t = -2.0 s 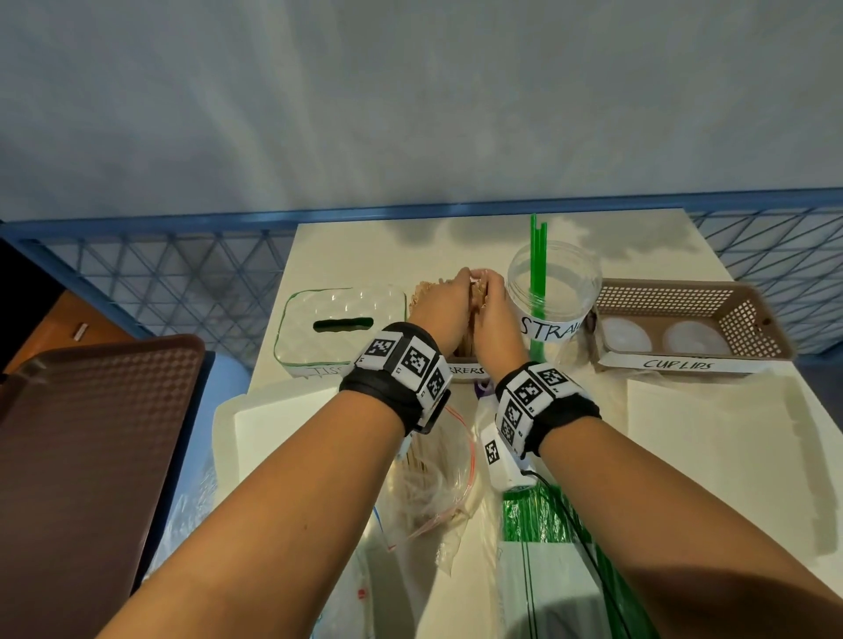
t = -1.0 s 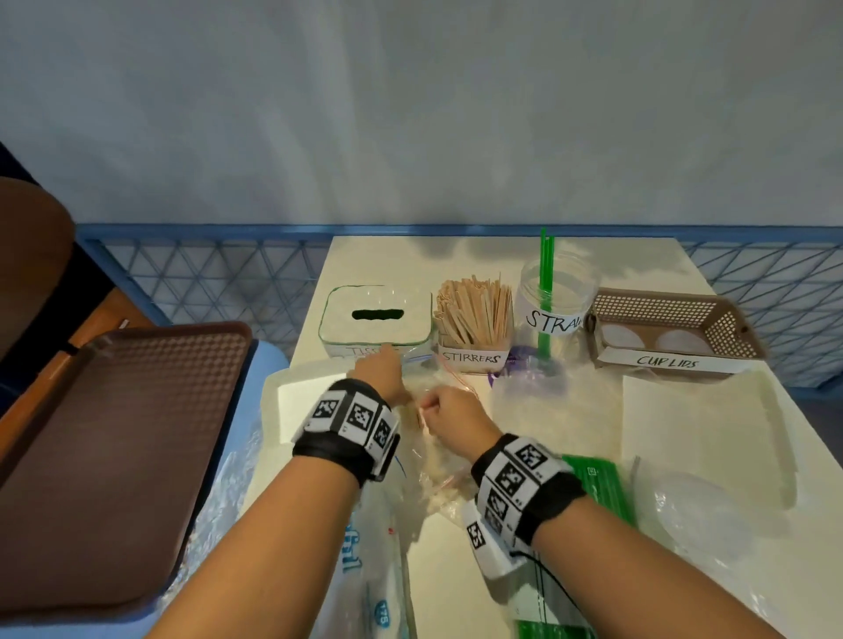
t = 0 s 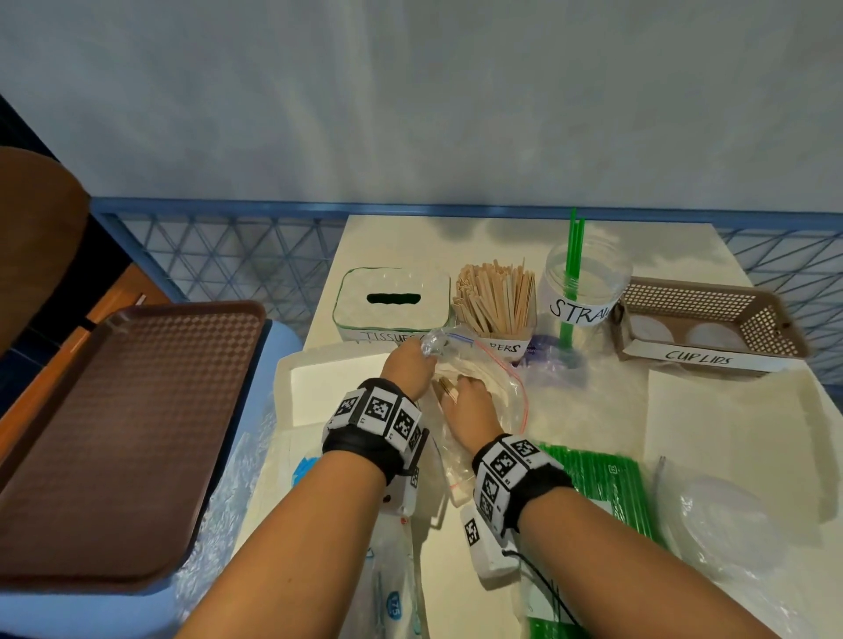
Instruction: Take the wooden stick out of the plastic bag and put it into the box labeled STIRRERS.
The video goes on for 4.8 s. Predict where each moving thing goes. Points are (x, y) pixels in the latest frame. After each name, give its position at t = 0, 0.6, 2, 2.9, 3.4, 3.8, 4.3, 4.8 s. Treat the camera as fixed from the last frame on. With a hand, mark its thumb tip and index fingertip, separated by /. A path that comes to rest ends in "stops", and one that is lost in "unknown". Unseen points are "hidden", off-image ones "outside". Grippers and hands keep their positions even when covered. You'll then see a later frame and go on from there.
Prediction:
bunch of wooden stirrers: (450, 415) (459, 416) (564, 348) (554, 242) (515, 280) (510, 290) (497, 293) (494, 290)
clear zip bag with white label: (477, 406) (473, 401) (466, 417) (458, 422) stops
left hand: (430, 355)/(428, 357) (466, 367)/(441, 348) (416, 344)/(416, 354) (469, 328)/(458, 260) (464, 319)/(464, 274) (472, 324)/(464, 275) (473, 318)/(462, 265) (493, 324)/(484, 249)
right hand: (445, 394)/(452, 380) (445, 401)/(451, 392) (560, 318)/(563, 323) (529, 234)/(536, 229) (496, 268)/(522, 254) (490, 277)/(505, 274) (485, 286)/(501, 267) (480, 297)/(512, 251)

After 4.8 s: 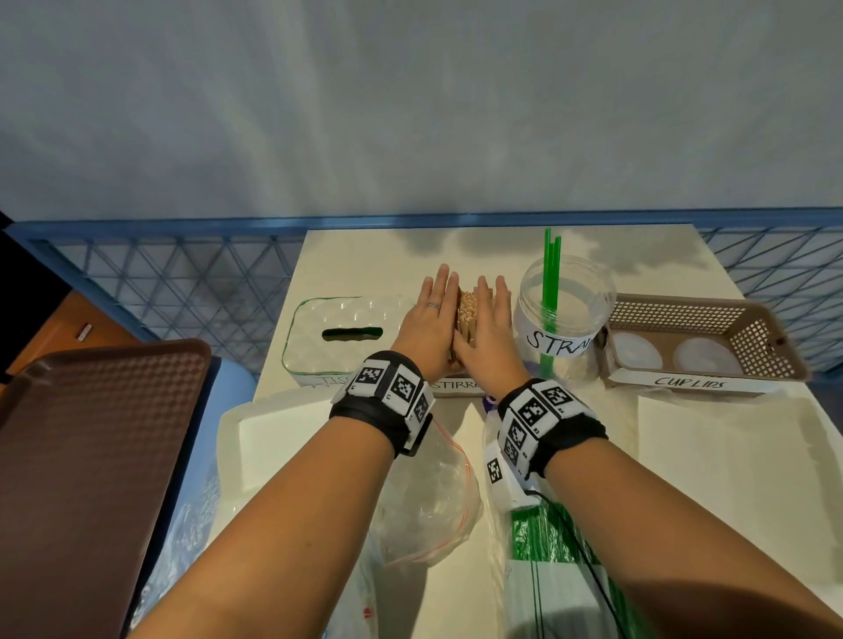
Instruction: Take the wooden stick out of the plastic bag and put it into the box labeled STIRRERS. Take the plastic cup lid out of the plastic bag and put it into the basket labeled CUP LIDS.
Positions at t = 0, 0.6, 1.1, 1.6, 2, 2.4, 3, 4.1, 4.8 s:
clear zip bag with white label: (424, 498) (424, 498) (424, 498) (424, 498) (424, 498) (424, 498) (436, 534) (430, 518) (433, 556)
left hand: (465, 359)/(451, 275) (451, 377)/(419, 288) (463, 361)/(439, 292) (459, 330)/(423, 299) (467, 347)/(443, 277) (466, 364)/(433, 276) (446, 554)/(417, 495) (377, 436)/(379, 454) (409, 388)/(424, 380)
right hand: (450, 330)/(483, 276) (450, 358)/(522, 288) (457, 341)/(493, 292) (454, 311)/(475, 290) (456, 326)/(455, 279) (460, 318)/(469, 274) (441, 457)/(442, 434) (499, 419)/(504, 423) (466, 404)/(456, 393)

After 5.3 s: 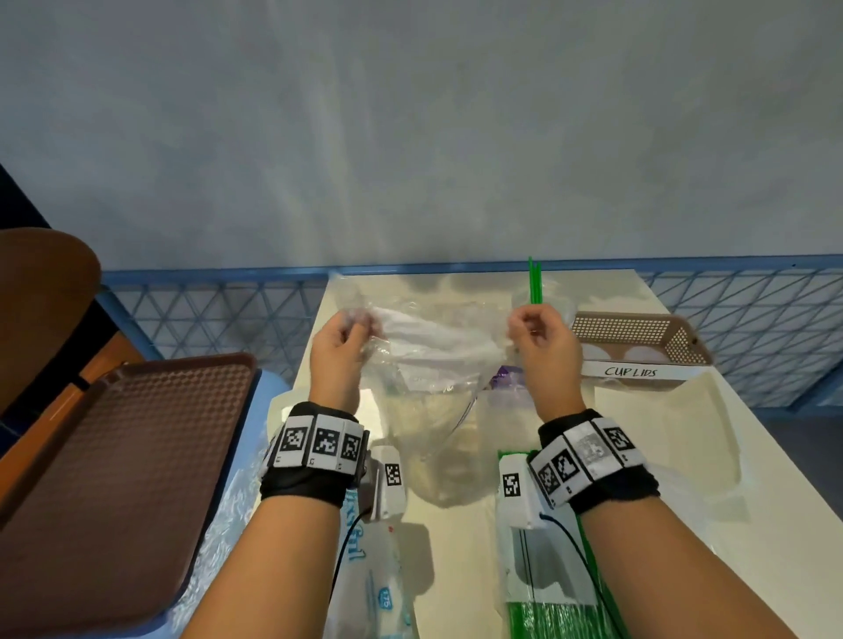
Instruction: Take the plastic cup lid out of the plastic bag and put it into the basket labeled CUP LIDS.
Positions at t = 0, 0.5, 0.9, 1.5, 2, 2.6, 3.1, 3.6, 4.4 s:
clear zip bag with white label: (435, 369) (443, 363) (442, 370) (429, 372) (440, 357) (455, 347) (448, 334) (475, 341) (778, 484)
left hand: (367, 316)/(380, 323) (443, 344)/(437, 328) (408, 301)/(412, 317) (323, 263)/(343, 278) (385, 247)/(398, 254) (374, 310)/(370, 319) (367, 296)/(368, 293) (402, 332)/(421, 342) (667, 485)/(631, 410)
right hand: (508, 319)/(508, 317) (475, 319)/(475, 313) (479, 333)/(479, 329) (517, 365)/(518, 351) (478, 352)/(481, 352) (527, 290)/(523, 292) (544, 287)/(536, 287) (586, 326)/(570, 347) outside/(833, 456)

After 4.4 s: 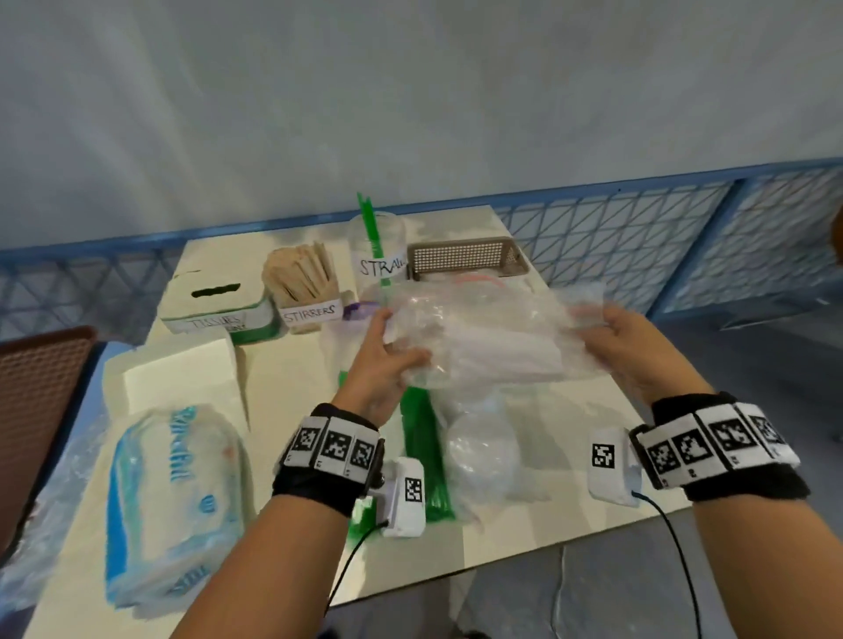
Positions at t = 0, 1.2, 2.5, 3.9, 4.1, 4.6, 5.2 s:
clear zip bag with white label: (494, 336) (554, 446) (533, 437) (566, 422) stops
clear zip bag for cup lids: (481, 448) (481, 448) (481, 448) (373, 386) (368, 376) (408, 349) (407, 322)
stack of white plastic cup lids: (472, 402) (472, 402) (472, 402) (368, 334) (359, 332) (395, 321) hidden
stack of white plastic cup lids: (481, 455) (481, 455) (481, 455) (375, 415) (375, 403) (408, 384) hidden
left hand: (430, 358)/(410, 304) (544, 474)/(526, 394) (530, 462)/(487, 419) (361, 380)/(381, 384) (340, 350)/(366, 366) (393, 322)/(408, 359) (407, 296)/(415, 310)
right hand: (566, 333)/(560, 316) (609, 411)/(625, 389) (567, 433)/(571, 397) (406, 361)/(383, 377) (417, 354)/(409, 364) (449, 320)/(437, 324) (417, 310)/(402, 322)

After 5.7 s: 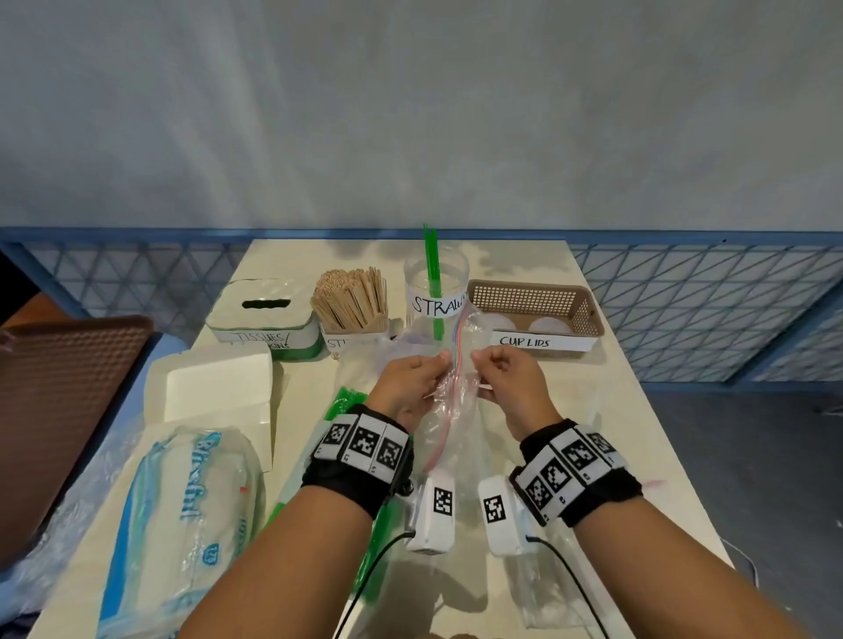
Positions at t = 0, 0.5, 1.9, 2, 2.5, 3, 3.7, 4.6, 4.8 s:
clear zip bag for cup lids: (450, 408) (465, 412) (430, 421) (430, 420) (430, 420) (428, 416) (423, 425) (420, 400) (420, 400)
stack of white plastic cup lids: hidden (460, 405) (424, 403) (423, 402) (422, 403) (430, 387) (428, 364) (477, 293) (493, 270)
stack of white plastic cup lids: hidden (460, 471) (430, 452) stops
left hand: (451, 354)/(451, 370) (416, 342)/(419, 348) (433, 388)/(408, 402) (414, 393)/(407, 400) (407, 392)/(413, 393) (387, 352)/(391, 349) (360, 365)/(381, 356) (474, 261)/(473, 281) (488, 256)/(487, 263)
right hand: (469, 350)/(474, 361) (529, 371)/(530, 362) (408, 405)/(468, 365) (403, 401)/(469, 368) (411, 392)/(474, 370) (417, 396)/(452, 362) (426, 375)/(456, 338) (482, 312)/(472, 261) (487, 297)/(498, 230)

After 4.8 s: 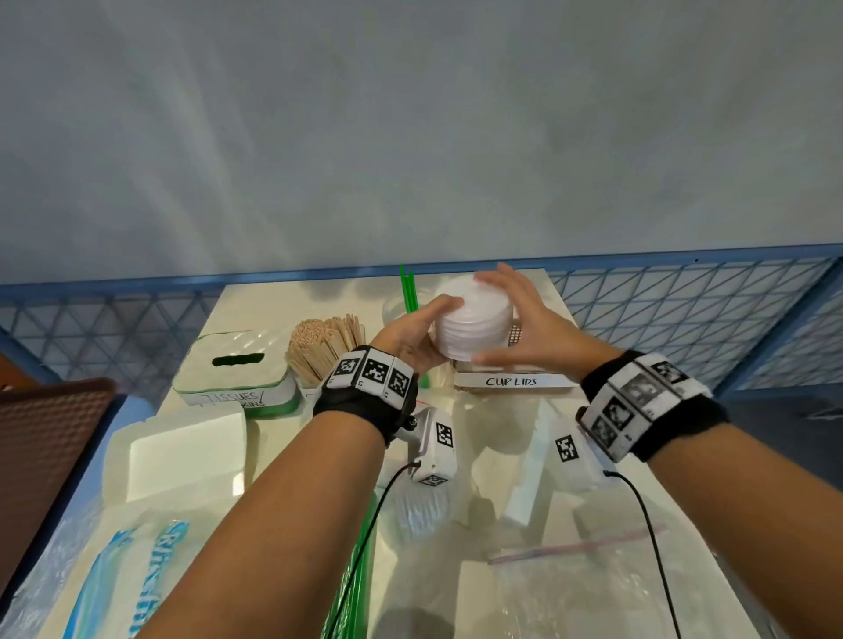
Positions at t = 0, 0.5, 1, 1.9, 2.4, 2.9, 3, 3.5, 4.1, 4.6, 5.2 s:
clear zip bag for cup lids: (421, 481) (421, 481) (421, 481) (421, 481) (421, 481) (386, 478) (386, 477) (395, 479) (388, 486) (392, 494) (382, 501)
stack of white plastic cup lids: (473, 320) (504, 327) (485, 349) (489, 349) (481, 355) stops
stack of white plastic cup lids: (421, 503) (421, 503) (421, 503) (421, 503) (421, 503) (421, 503) (421, 503) (407, 495) (410, 497) (384, 450) (382, 384)
left hand: (466, 306)/(466, 313) (507, 304)/(486, 327) (496, 344)/(482, 360) (491, 304)/(471, 305) (402, 489)/(388, 455) (368, 489)/(392, 451) (372, 487)/(391, 443) (391, 502)/(428, 443) (380, 502)/(425, 457) (379, 481)/(387, 424) (390, 415)/(380, 341)
right hand: (468, 352)/(474, 279) (501, 316)/(504, 319) (479, 338)/(491, 353) (488, 318)/(496, 323) (403, 484)/(413, 432) (399, 497)/(407, 426) (389, 528)/(420, 415) (405, 514)/(430, 467) (445, 476)/(431, 484) (447, 459)/(437, 463) (444, 360)/(426, 381)

